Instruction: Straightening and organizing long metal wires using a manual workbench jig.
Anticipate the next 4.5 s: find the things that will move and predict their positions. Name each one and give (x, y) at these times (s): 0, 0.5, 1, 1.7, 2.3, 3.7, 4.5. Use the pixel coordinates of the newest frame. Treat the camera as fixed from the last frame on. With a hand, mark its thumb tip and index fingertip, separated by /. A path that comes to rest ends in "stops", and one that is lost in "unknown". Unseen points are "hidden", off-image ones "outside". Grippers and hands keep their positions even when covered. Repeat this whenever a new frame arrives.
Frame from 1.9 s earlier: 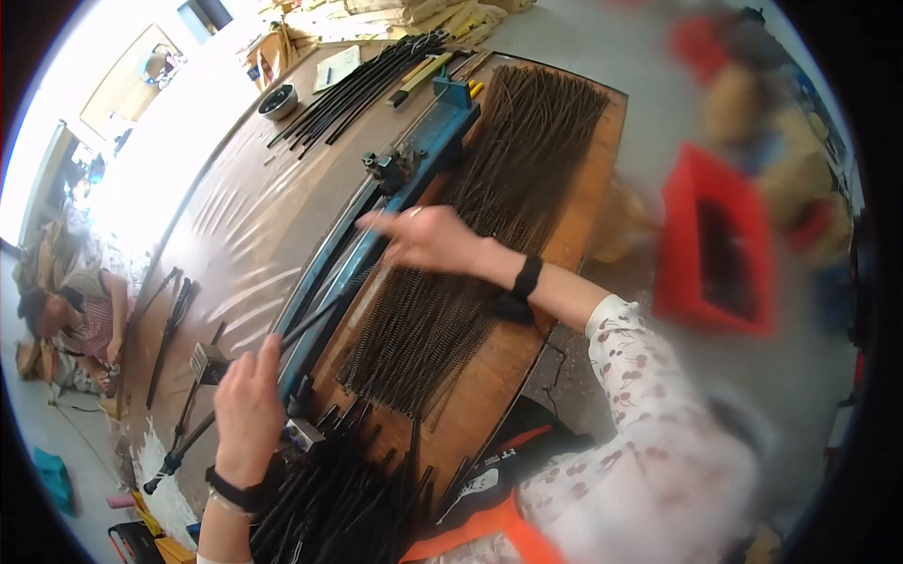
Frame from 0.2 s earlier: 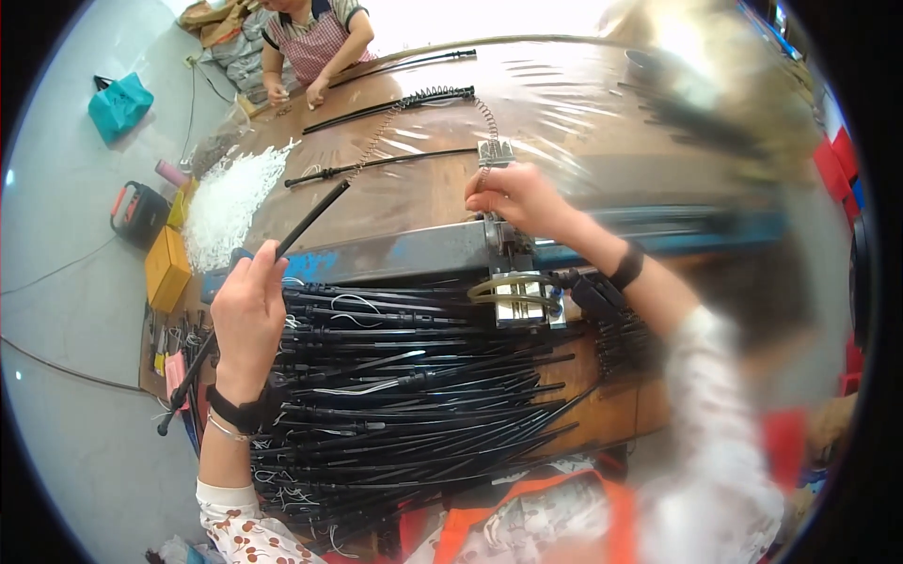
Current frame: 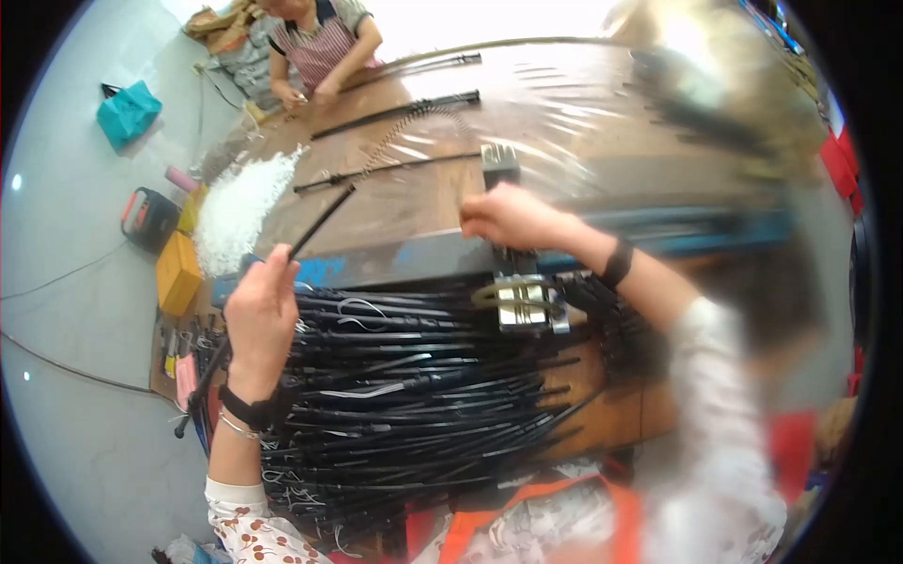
black umbrella shaft: (254, 289) (395, 244) (393, 241) (391, 248) (394, 239) (380, 202) (380, 202)
black umbrella shaft: hidden hidden hidden hidden hidden (561, 354) (680, 250)
long coil spring: hidden hidden hidden hidden hidden (708, 324) (756, 273)
left hand: (291, 267)/(289, 246) (472, 246)/(469, 239) (487, 239)/(481, 241) (487, 231)/(481, 233) (490, 231)/(484, 229) (579, 366)/(612, 338) (693, 264)/(708, 250)
right hand: (468, 231)/(473, 227) (701, 221)/(698, 218) (697, 220)/(695, 214) (640, 272)/(635, 258) (617, 329)/(613, 285) (646, 335)/(644, 324) (749, 262)/(763, 245)

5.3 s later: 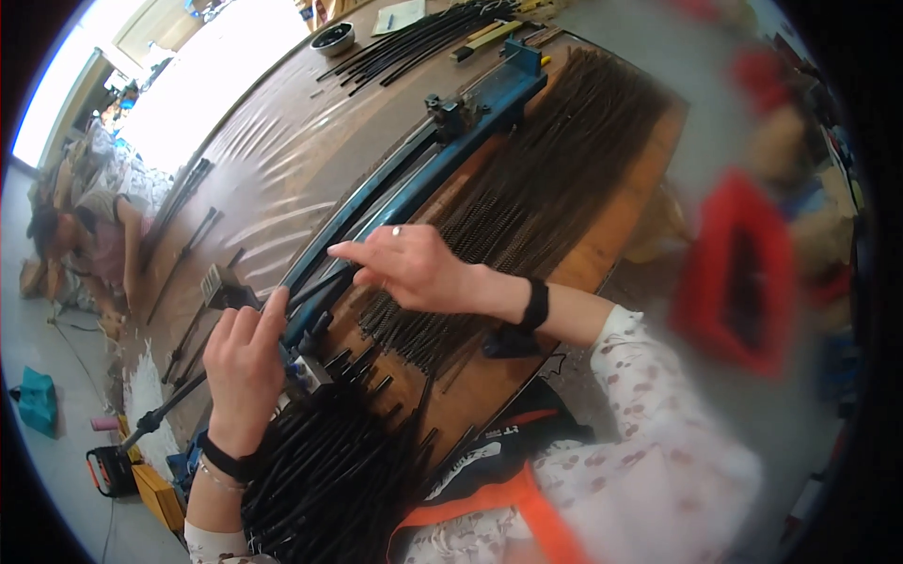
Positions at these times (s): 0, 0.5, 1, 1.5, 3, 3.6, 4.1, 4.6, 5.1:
black umbrella shaft: (233, 352) (114, 423) (171, 503) (196, 423) (227, 406) (186, 374) (200, 363) stops
long coil spring: (402, 250) (181, 297) (120, 367) hidden hidden hidden hidden hidden hidden
metal sliding jig carriage: (449, 116) (449, 116) (449, 116) (413, 126) (447, 117) stops
black valve lever: hidden hidden hidden hidden (334, 355) (311, 338) stops
left hand: (272, 324)/(284, 291) (105, 434)/(93, 416) (155, 494)/(142, 482) (189, 424)/(184, 412) (234, 368)/(232, 376) (197, 396)/(199, 391) (301, 445)/(295, 428) (296, 456)/(293, 432) (312, 444)/(311, 417)
right hand: (356, 275)/(334, 245) (299, 271)/(288, 260) (214, 376)/(213, 366) (339, 189)/(332, 190) (331, 348)/(317, 345) (369, 347)/(350, 348) (371, 356)/(363, 343) (371, 345)/(372, 331) (377, 377)/(376, 361)

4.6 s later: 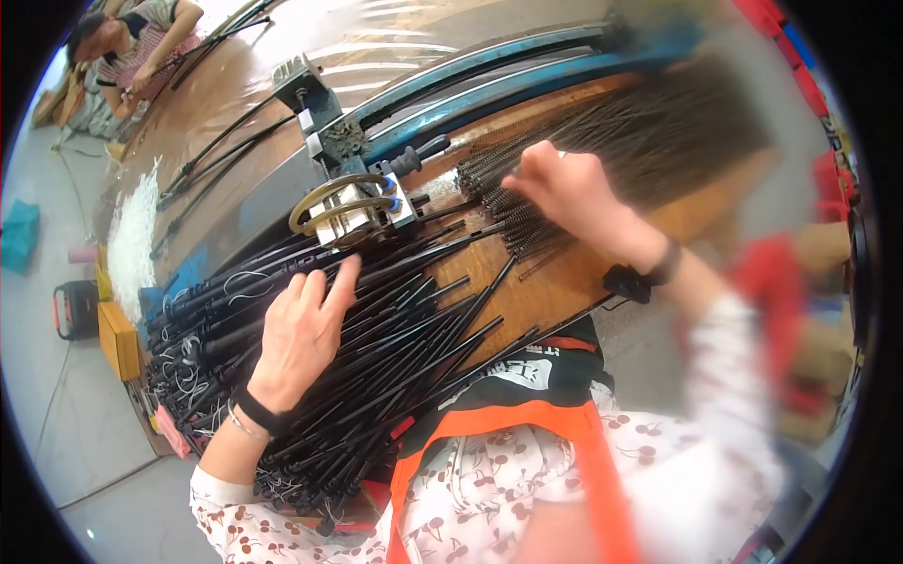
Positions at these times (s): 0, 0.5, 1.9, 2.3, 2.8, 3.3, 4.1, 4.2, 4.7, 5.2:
black umbrella shaft: (317, 289) (346, 279) (333, 89) (267, 174) (238, 215) (118, 228) (170, 300) (207, 233) (242, 196) (231, 213)
long coil spring: (600, 155) (615, 168) (643, 62) (550, 99) (487, 109) outside hidden hidden hidden hidden
metal sliding jig carriage: (621, 28) (621, 28) (621, 28) (621, 28) (621, 28) (621, 28) (524, 36) (601, 24) (615, 34) (611, 35)
left hand: (340, 298)/(357, 259) (388, 280)/(420, 235) (483, 27)/(507, 1) (382, 118)/(419, 73) (291, 170)/(311, 122) (85, 259)/(73, 230) (163, 265)/(157, 247) (205, 222)/(206, 206) (269, 162)/(263, 172) (283, 148)/(278, 155)
right hand: (511, 179)/(524, 163) (530, 210)/(521, 196) (624, 89)/(634, 38) (516, 113)/(503, 59) (446, 130)/(436, 64) (288, 109)/(288, 108) (454, 42)/(453, 44) (534, 25)/(533, 26) (579, 30)/(574, 25) (477, 150)/(465, 123)

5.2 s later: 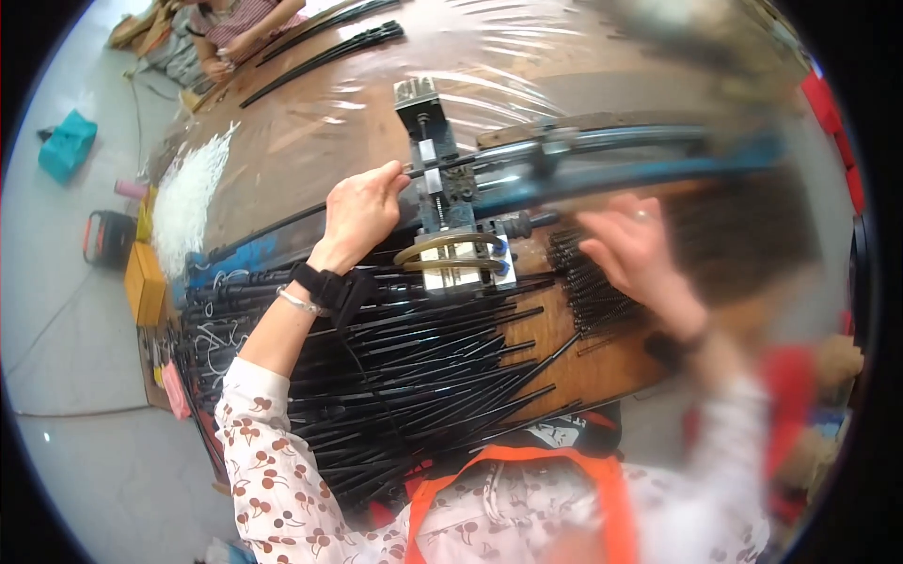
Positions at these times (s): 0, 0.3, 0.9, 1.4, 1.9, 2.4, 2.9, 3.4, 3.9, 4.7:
black umbrella shaft: (310, 213) (326, 209) (306, 188) (300, 153) stops
black umbrella shaft: hidden hidden hidden hidden (480, 325) (612, 257) (687, 168) (657, 161) (521, 168) (170, 320)
long coil spring: hidden hidden hidden hidden (684, 282) (734, 256) (762, 207) (752, 219) (710, 215) (284, 75)
left hand: (403, 177)/(394, 181) (400, 180)/(393, 184) (334, 203)/(334, 202) (434, 333)/(447, 318) (531, 324)/(552, 298) (625, 262)/(651, 248) (694, 179)/(717, 168) (661, 177)/(680, 165) (539, 167)/(586, 143) (192, 280)/(185, 253)
right hand: (587, 240)/(586, 215) (544, 233)/(544, 219) (604, 301)/(601, 291) (574, 303)/(569, 284) (606, 305)/(601, 287) (696, 268)/(722, 227) (754, 205)/(771, 176) (721, 242)/(741, 191) (668, 202)/(687, 158) (385, 193)/(394, 184)

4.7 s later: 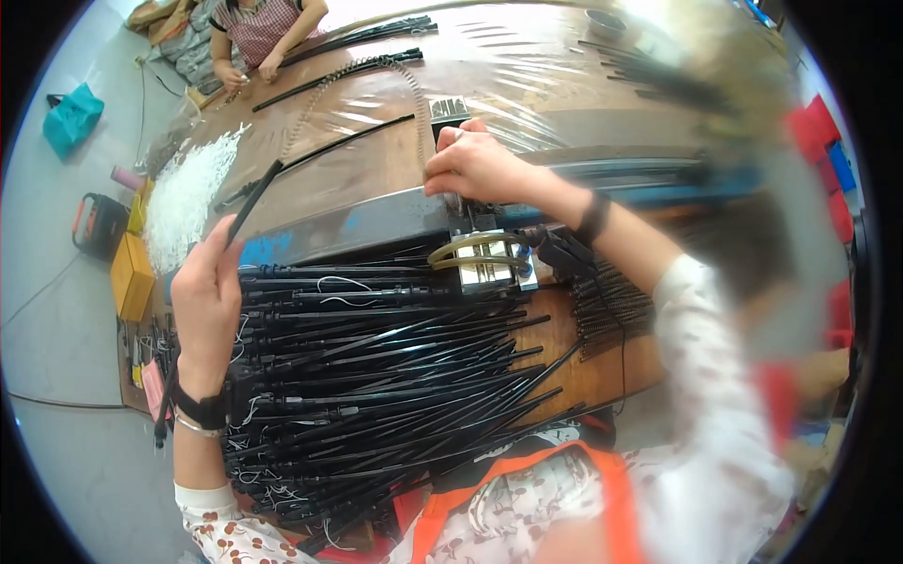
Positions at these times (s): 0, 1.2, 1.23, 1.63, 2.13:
black umbrella shaft: (200, 282) (332, 214) (336, 212) (359, 204) (385, 197)
metal sliding jig carriage: (694, 172) (696, 175) (694, 173) (566, 165) (566, 165)
left hand: (234, 243)/(232, 214) (454, 191)/(443, 194) (453, 191)/(441, 195) (454, 182)/(441, 186) (446, 181)/(438, 181)
right hand: (429, 191)/(436, 185) (682, 178)/(679, 169) (680, 182)/(675, 169) (615, 241)/(612, 222) (557, 236)/(552, 210)

